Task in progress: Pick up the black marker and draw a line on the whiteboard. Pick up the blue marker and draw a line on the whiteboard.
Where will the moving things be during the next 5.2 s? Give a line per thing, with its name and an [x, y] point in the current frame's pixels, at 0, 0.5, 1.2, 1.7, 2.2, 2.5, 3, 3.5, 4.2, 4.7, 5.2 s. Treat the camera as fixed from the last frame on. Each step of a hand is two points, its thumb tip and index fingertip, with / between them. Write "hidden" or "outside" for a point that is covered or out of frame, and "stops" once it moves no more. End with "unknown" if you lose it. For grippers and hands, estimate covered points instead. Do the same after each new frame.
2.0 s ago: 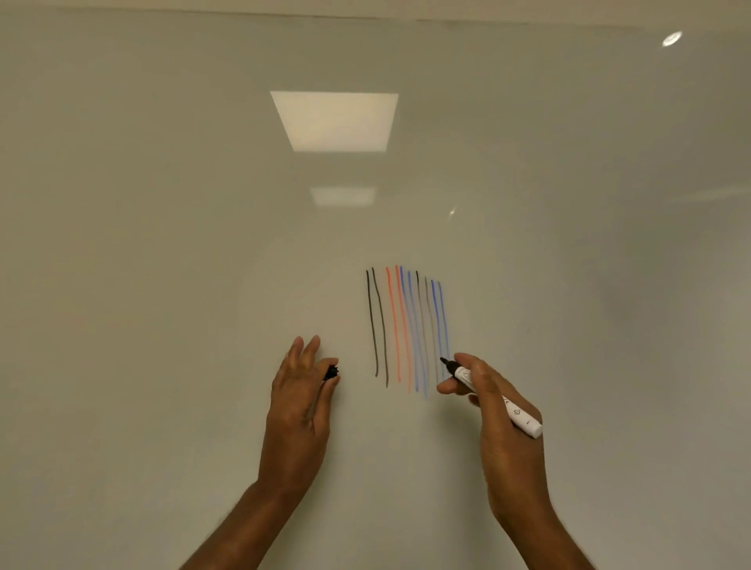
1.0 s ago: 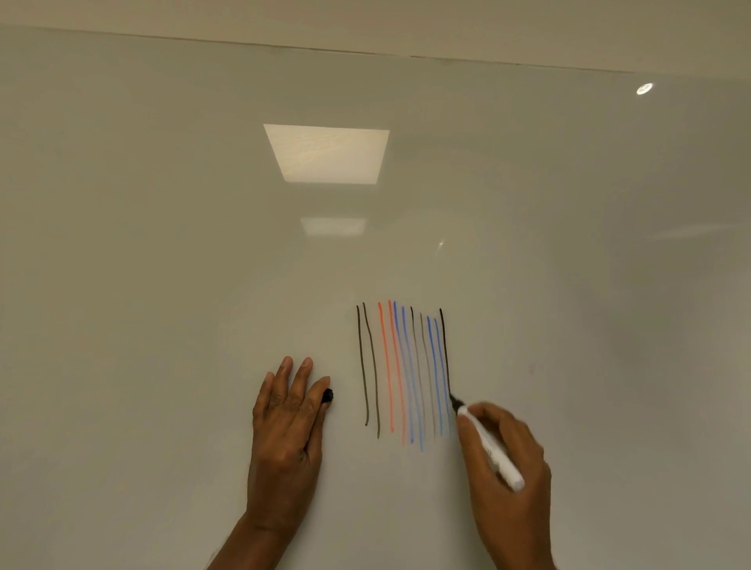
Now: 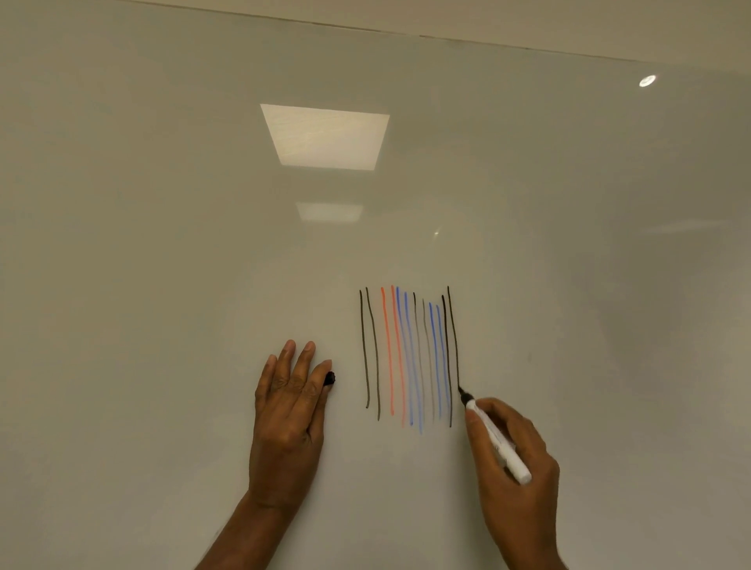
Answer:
black marker with white barrel: [496, 437] [478, 532] outside outside outside outside outside outside outside stops
black marker cap: [330, 378] [316, 422] [257, 550] outside outside outside hidden hidden outside stops
left hand: [324, 387]/[320, 357] [323, 437]/[316, 401] [242, 553]/[269, 513] outside outside outside outside outside outside outside outside
right hand: [471, 430]/[478, 407] [439, 521]/[446, 515] outside outside outside outside outside outside outside outside outside

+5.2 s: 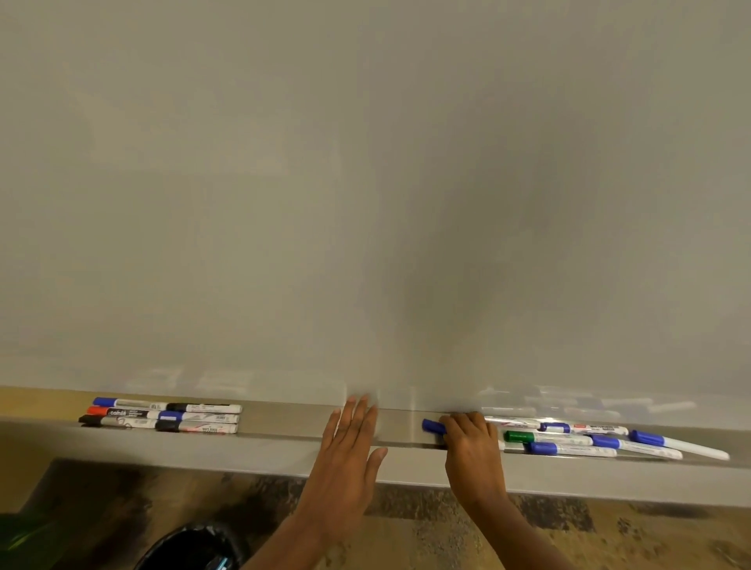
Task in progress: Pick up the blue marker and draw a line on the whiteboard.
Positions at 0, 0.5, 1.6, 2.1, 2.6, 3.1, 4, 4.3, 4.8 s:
blue marker with black label: [461, 434] [435, 392] [555, 221] outside hidden hidden hidden outside hidden
blue marker cap: [434, 427] [419, 367] outside outside outside outside outside outside outside
left hand: [385, 445]/[374, 402] [402, 376]/[408, 356] outside unknown
right hand: [445, 459]/[442, 431] [428, 388]/[429, 369] [697, 3]/[534, 222] unknown

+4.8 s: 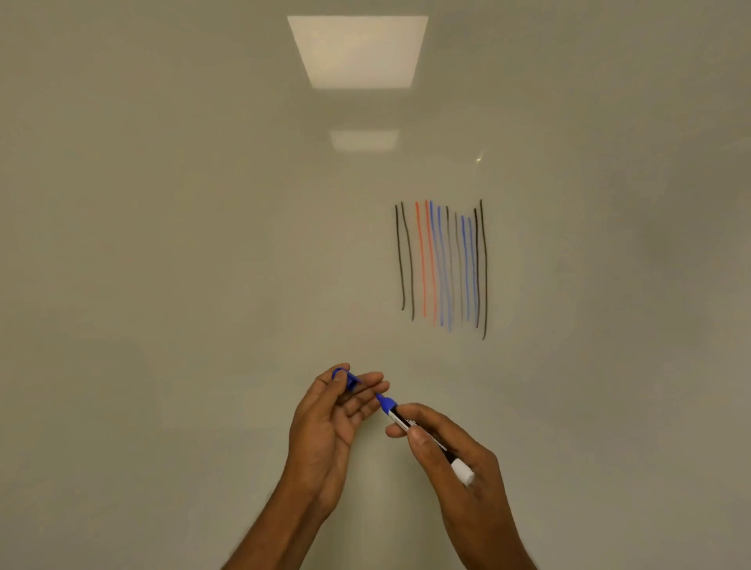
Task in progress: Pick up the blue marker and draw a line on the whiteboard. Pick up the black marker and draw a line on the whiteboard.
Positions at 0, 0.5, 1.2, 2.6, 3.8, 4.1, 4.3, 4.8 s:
blue marker with black label: [427, 441] [374, 464] outside outside hidden hidden hidden hidden
blue marker cap: [345, 377] [335, 425] [247, 550] outside hidden hidden hidden hidden
left hand: [340, 376]/[355, 369] [330, 425]/[345, 403] [240, 550]/[263, 524] outside outside outside outside outside
right hand: [413, 438]/[399, 413] [367, 459]/[352, 433] outside outside outside outside outside outside

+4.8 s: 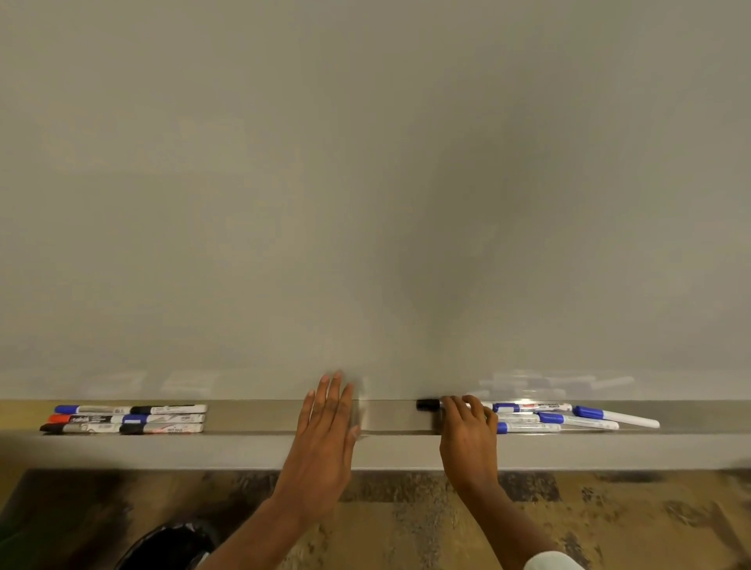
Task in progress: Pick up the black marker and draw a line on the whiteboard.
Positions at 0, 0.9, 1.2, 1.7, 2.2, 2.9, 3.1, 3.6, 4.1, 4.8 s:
black marker with red logo: [459, 405] [372, 370] [316, 344] [272, 339] [285, 337] outside hidden hidden hidden hidden
black marker cap: [428, 404] [346, 353] [296, 316] [239, 263] [188, 163] outside hidden outside outside outside
left hand: [353, 426]/[347, 383] [332, 374]/[332, 342] [280, 317]/[311, 304] [198, 252]/[262, 261] [121, 145]/[205, 160] unknown
right hand: [439, 448]/[443, 412] [368, 372]/[361, 353] [302, 343]/[294, 315] [207, 273]/[192, 343] [217, 241]/[192, 326] unknown

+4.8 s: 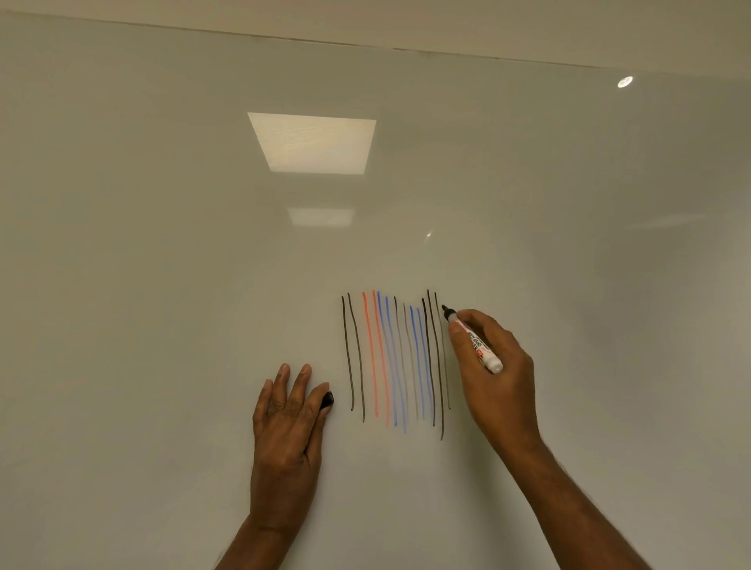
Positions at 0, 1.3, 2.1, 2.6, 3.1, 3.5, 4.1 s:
black marker with red logo: [473, 340] outside outside outside outside outside outside
black marker cap: [326, 400] [261, 509] outside outside outside outside outside
left hand: [326, 410]/[319, 380] [254, 510]/[277, 482] outside outside outside outside outside
right hand: [458, 333]/[460, 315] outside/[311, 562] outside outside outside outside outside

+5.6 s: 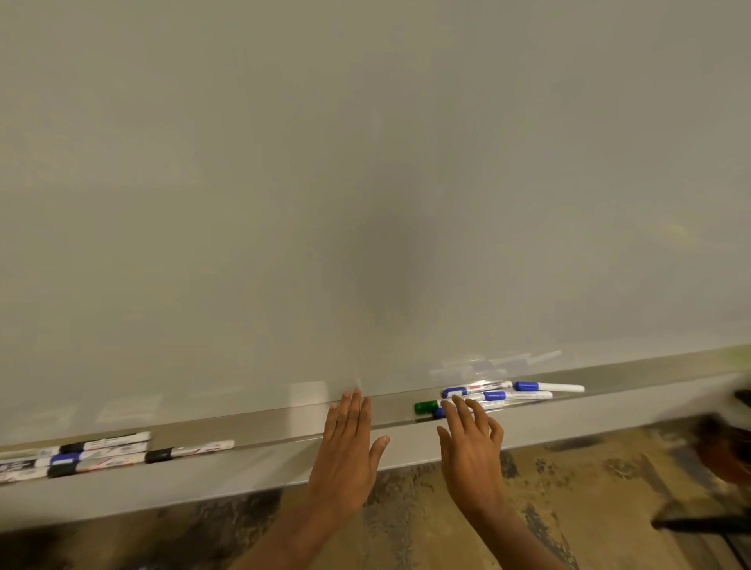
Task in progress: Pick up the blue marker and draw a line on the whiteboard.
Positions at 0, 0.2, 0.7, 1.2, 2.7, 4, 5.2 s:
blue marker with white barrel: [473, 408] [473, 408] [473, 408] [452, 413] [313, 358] [400, 134] hidden
blue marker cap: [440, 413] [440, 413] [440, 413] [428, 415] [281, 310] outside hidden
left hand: [384, 439]/[368, 390] [408, 436]/[401, 396] [427, 431]/[422, 393] [422, 433]/[421, 396] [266, 315]/[302, 296] outside unknown
right hand: [440, 433]/[445, 409] [462, 445]/[466, 412] [456, 432]/[454, 408] [432, 429]/[429, 412] [292, 333]/[274, 347] [393, 38]/outside unknown

